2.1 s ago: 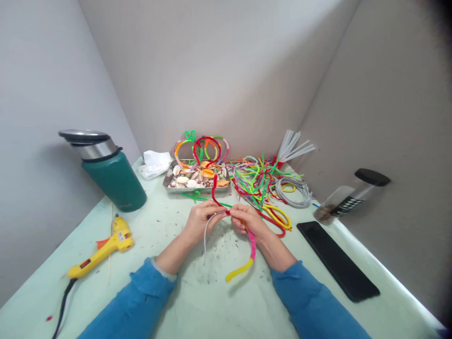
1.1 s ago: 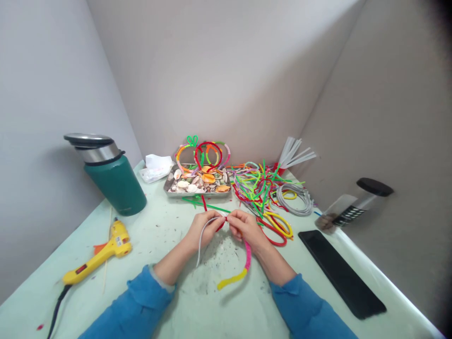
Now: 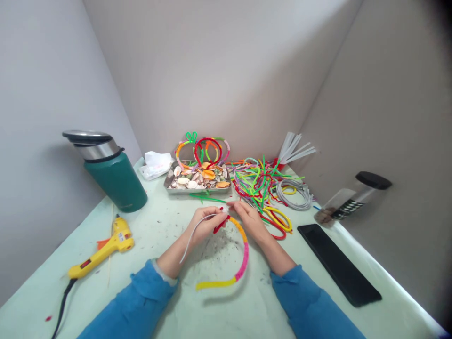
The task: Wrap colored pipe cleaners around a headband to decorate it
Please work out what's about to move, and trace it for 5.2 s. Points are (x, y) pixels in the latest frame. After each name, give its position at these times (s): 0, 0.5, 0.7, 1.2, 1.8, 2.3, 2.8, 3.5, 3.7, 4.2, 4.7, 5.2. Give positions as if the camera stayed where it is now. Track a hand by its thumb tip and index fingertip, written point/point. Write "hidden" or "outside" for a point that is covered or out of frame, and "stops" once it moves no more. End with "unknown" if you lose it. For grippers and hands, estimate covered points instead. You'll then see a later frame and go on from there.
red pipe cleaner: (218, 228) (217, 227) (219, 226) (228, 233) (225, 236) (221, 229) (221, 225) (229, 205) (232, 193) (215, 194) (209, 199) (205, 205)
left hand: (229, 214)/(224, 222) (226, 212)/(225, 222) (225, 213)/(226, 222) (229, 229)/(229, 234) (224, 220)/(226, 215) (221, 218)/(225, 218) (224, 219)/(221, 220) (225, 216)/(229, 217) (226, 217)/(231, 214) (224, 216)/(226, 215) (224, 215)/(224, 216) (225, 214)/(224, 220)
right hand: (236, 204)/(228, 205) (227, 215)/(226, 216) (231, 212)/(231, 213) (234, 211)/(233, 212) (230, 215)/(229, 217) (229, 217)/(229, 219) (227, 219)/(226, 220) (228, 218)/(228, 219) (228, 217)/(229, 219) (228, 215)/(229, 217) (230, 212)/(228, 213) (229, 214)/(225, 214)

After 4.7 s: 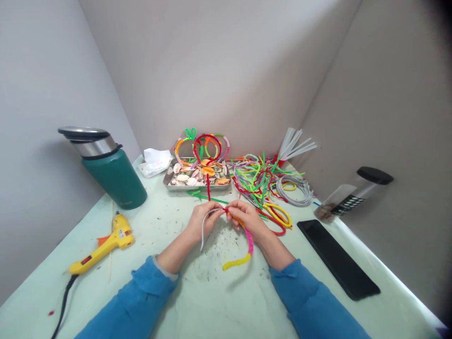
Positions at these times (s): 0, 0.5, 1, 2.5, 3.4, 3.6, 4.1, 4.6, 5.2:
red pipe cleaner: (209, 196) (205, 202) (215, 220) (220, 227) (217, 226) (216, 224) (204, 194) (201, 198) (206, 211)
left hand: (224, 211)/(224, 212) (224, 211)/(224, 217) (223, 210)/(222, 224) (224, 217)/(229, 209) (229, 214)/(221, 214) (228, 212)/(220, 212) (227, 213)/(229, 211) (225, 213)/(228, 211) (225, 213)/(225, 218)

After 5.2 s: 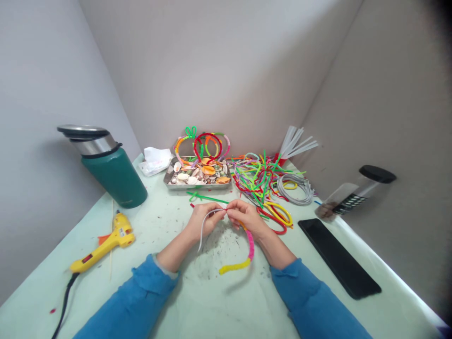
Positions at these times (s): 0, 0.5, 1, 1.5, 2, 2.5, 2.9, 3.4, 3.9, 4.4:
red pipe cleaner: (206, 210) (215, 222) (221, 223) (212, 234) (206, 228) (210, 220) (213, 218) (211, 208) (209, 206) (207, 205)
left hand: (225, 212)/(225, 216) (222, 214)/(227, 219) (222, 218)/(225, 217) (223, 215)/(225, 210) (224, 212)/(221, 215) (225, 212)/(221, 208) (225, 212)/(229, 209) (224, 211)/(229, 206) (224, 210)/(225, 210) (224, 208)/(222, 219)

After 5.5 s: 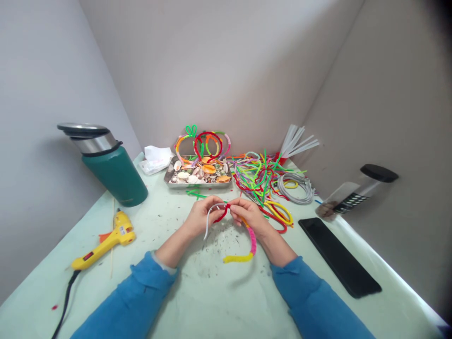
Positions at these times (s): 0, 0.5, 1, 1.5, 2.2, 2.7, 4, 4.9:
red pipe cleaner: (221, 218) (208, 233) (204, 222) (206, 214) (212, 203) (211, 203) (219, 215) (219, 216)
left hand: (224, 211)/(224, 207) (224, 212)/(226, 210) (226, 209)/(219, 214) (224, 204)/(222, 213) (225, 207)/(227, 206) (224, 206)/(224, 209) (223, 205)/(221, 215) (225, 208)/(225, 216)

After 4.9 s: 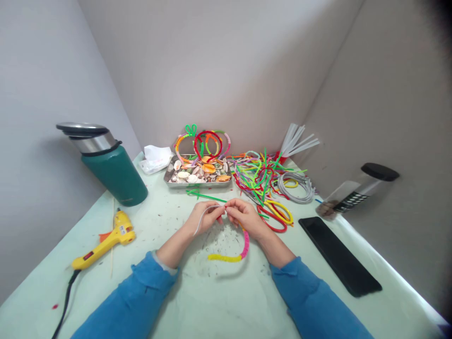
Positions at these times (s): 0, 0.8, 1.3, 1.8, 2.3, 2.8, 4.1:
red pipe cleaner: (219, 216) (221, 219) (211, 226) (208, 217) (206, 219) (207, 216) (215, 203)
left hand: (225, 208)/(224, 216) (226, 211)/(227, 204) (225, 211)/(227, 208) (222, 210)/(220, 212) (224, 210)/(220, 211) (225, 209)/(219, 213) (226, 208)/(228, 205)

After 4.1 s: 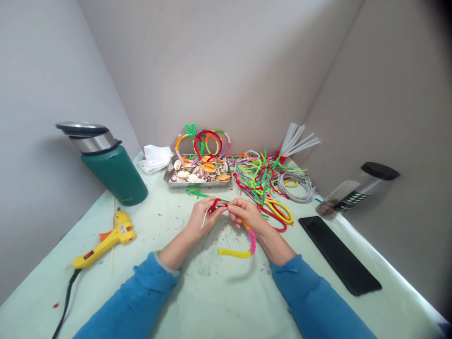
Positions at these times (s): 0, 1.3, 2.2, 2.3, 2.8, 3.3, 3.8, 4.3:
red pipe cleaner: (215, 202) (223, 208) (222, 219) (221, 220) (211, 229) (211, 227) (211, 218) (229, 194)
left hand: (226, 208)/(228, 205) (224, 207)/(225, 215) (224, 213)/(228, 208) (224, 213)/(228, 209) (224, 215)/(227, 211) (225, 214)/(224, 212) (227, 213)/(222, 210) (228, 213)/(231, 209)

